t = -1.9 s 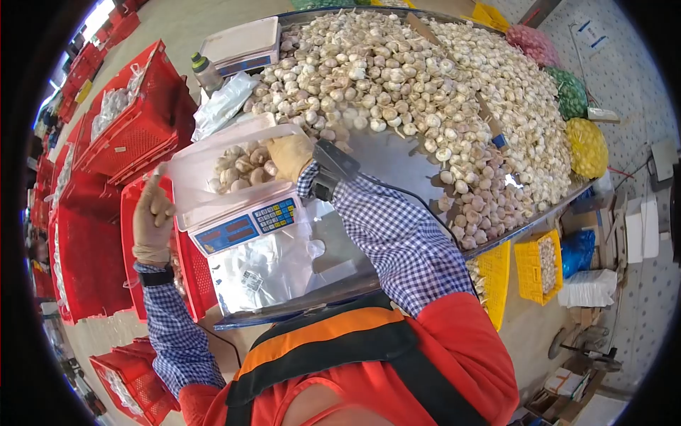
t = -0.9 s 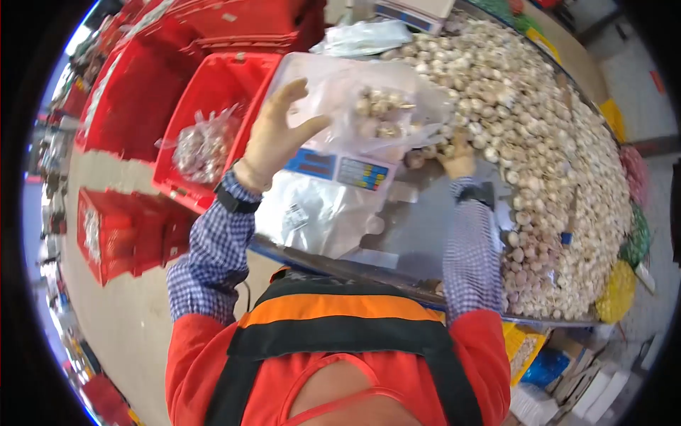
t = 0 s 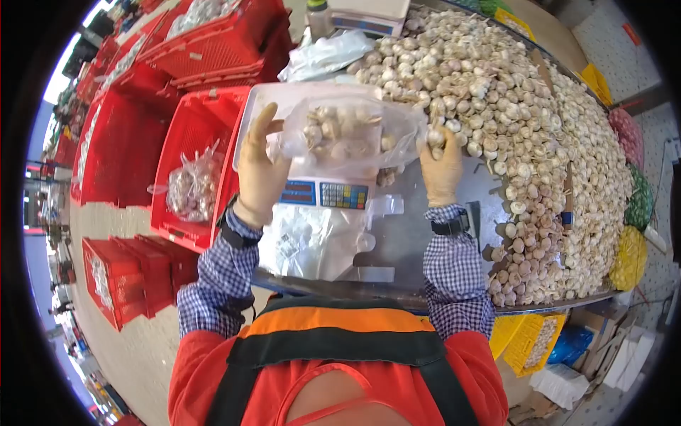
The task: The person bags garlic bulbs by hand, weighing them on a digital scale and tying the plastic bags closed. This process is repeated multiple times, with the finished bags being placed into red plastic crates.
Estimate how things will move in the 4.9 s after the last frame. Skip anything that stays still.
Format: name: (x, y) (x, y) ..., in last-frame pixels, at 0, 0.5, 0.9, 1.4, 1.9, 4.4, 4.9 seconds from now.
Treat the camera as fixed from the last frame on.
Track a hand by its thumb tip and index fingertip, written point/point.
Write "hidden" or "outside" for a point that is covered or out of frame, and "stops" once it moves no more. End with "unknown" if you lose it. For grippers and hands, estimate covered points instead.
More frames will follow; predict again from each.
clear plastic bag of garlic: (343, 131) (313, 133) (322, 140) (332, 125) (292, 183) (235, 202) (192, 192)
left hand: (297, 142)/(273, 105) (254, 138)/(238, 118) (298, 106)/(241, 70) (248, 121)/(253, 120) (164, 196)/(186, 165) (205, 212)/(212, 210) (318, 236)/(326, 219)
right hand: (416, 143)/(427, 131) (326, 140)/(331, 107) (342, 143)/(346, 115) (421, 130)/(419, 125) (431, 203)/(415, 180) (416, 272)/(428, 250) (501, 250)/(510, 246)

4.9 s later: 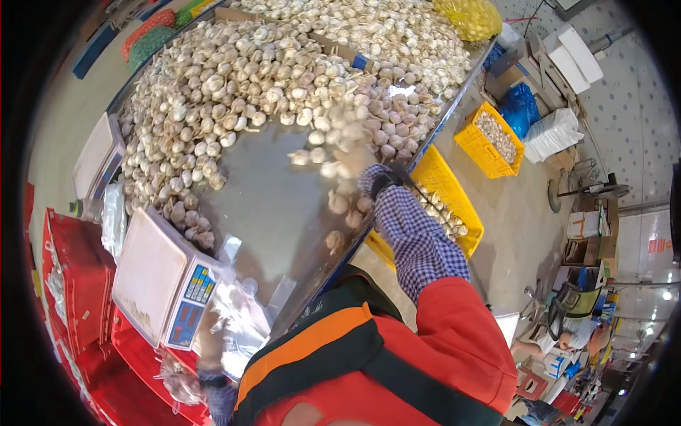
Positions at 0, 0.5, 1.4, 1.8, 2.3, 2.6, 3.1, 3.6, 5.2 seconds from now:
clear plastic bag of garlic: hidden hidden hidden hidden (237, 332) (237, 329) (236, 340) (222, 345) (257, 259)
left hand: (224, 323)/(215, 308) (343, 202)/(353, 193) (208, 275)/(206, 272) (221, 318)/(202, 320) (224, 338)/(221, 341) (224, 326)/(218, 326) (223, 346)/(220, 344) (215, 355)/(210, 352) (224, 284)/(217, 271)
right hand: (332, 157)/(339, 143) (375, 114)/(396, 99) (365, 158)/(377, 142) (251, 218)/(244, 206) (236, 305)/(237, 301) (225, 305)/(233, 299) (222, 296)/(236, 297) (217, 318)/(221, 319) (311, 222)/(304, 221)

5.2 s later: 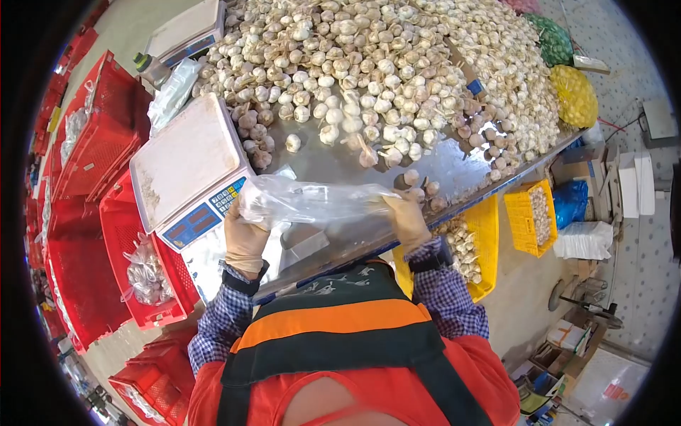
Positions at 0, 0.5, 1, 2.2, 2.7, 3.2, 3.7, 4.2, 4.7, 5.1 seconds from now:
clear plastic bag of garlic: (317, 202) (384, 150) (383, 132) (158, 161) (156, 163) (164, 170) (151, 175) (162, 168) (141, 178) (138, 179)
garlic bulb: hidden hidden hidden hidden hidden (202, 140) (326, 228) hidden hidden hidden
garlic bulb: hidden hidden hidden hidden hidden hidden hidden hidden (269, 150) (203, 142)
left hand: (271, 208)/(270, 192) (342, 131)/(344, 129) (376, 115)/(374, 113) (126, 200)/(125, 193) (185, 191)/(171, 177) (168, 209)/(166, 205) (118, 205)/(114, 204) (146, 191)/(146, 187) (132, 199)/(136, 184) (128, 207)/(131, 191)
right hand: (383, 198)/(375, 193) (416, 157)/(420, 145) (403, 114)/(395, 112) (276, 158)/(273, 137) (150, 157)/(149, 146) (195, 142)/(198, 127) (328, 245)/(323, 217) (279, 179)/(274, 169) (273, 173)/(261, 152) (202, 156)/(200, 130)

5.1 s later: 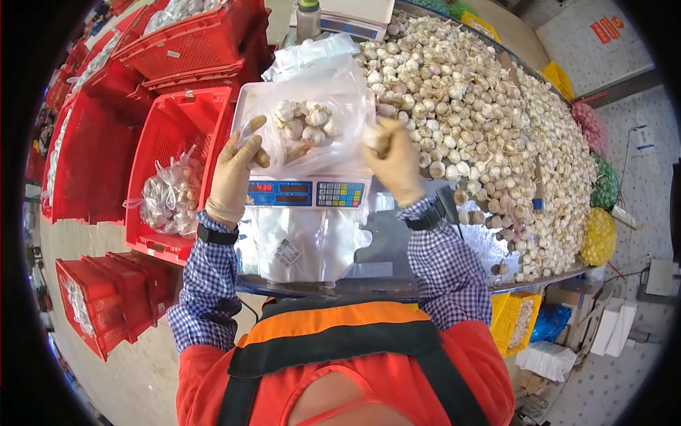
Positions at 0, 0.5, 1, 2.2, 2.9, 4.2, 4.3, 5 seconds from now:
clear plastic bag of garlic: (306, 124) (281, 134) (279, 142) (318, 261) (323, 241) (174, 189) (170, 189) (182, 216)
garlic bulb: (376, 138) (307, 104) hidden hidden hidden hidden hidden hidden
left hand: (257, 137)/(265, 122) (247, 136)/(255, 130) (192, 121)/(212, 111) (275, 203)/(280, 207) (289, 214)/(306, 209) (163, 189)/(164, 191) (195, 194)/(195, 196) (312, 252)/(308, 249)
right hand: (365, 150)/(380, 127) (299, 106)/(304, 80) (386, 131)/(405, 120) (369, 263)/(362, 263) (346, 244)/(337, 247) (503, 251)/(503, 251) (495, 298)/(496, 298) (332, 236)/(332, 233)

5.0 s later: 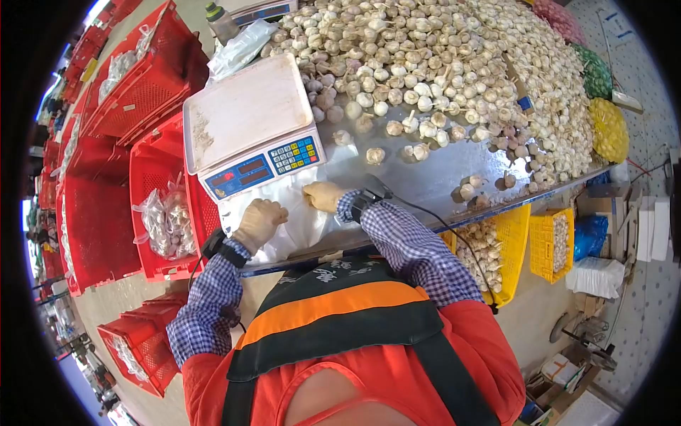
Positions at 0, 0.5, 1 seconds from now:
clear plastic bag: (293, 218) (306, 219) (310, 217)
left hand: (283, 219)/(279, 218) (296, 238)/(293, 235) (302, 204)/(298, 184)
right hand: (305, 200)/(306, 196) (295, 201)/(307, 210) (316, 208)/(314, 199)

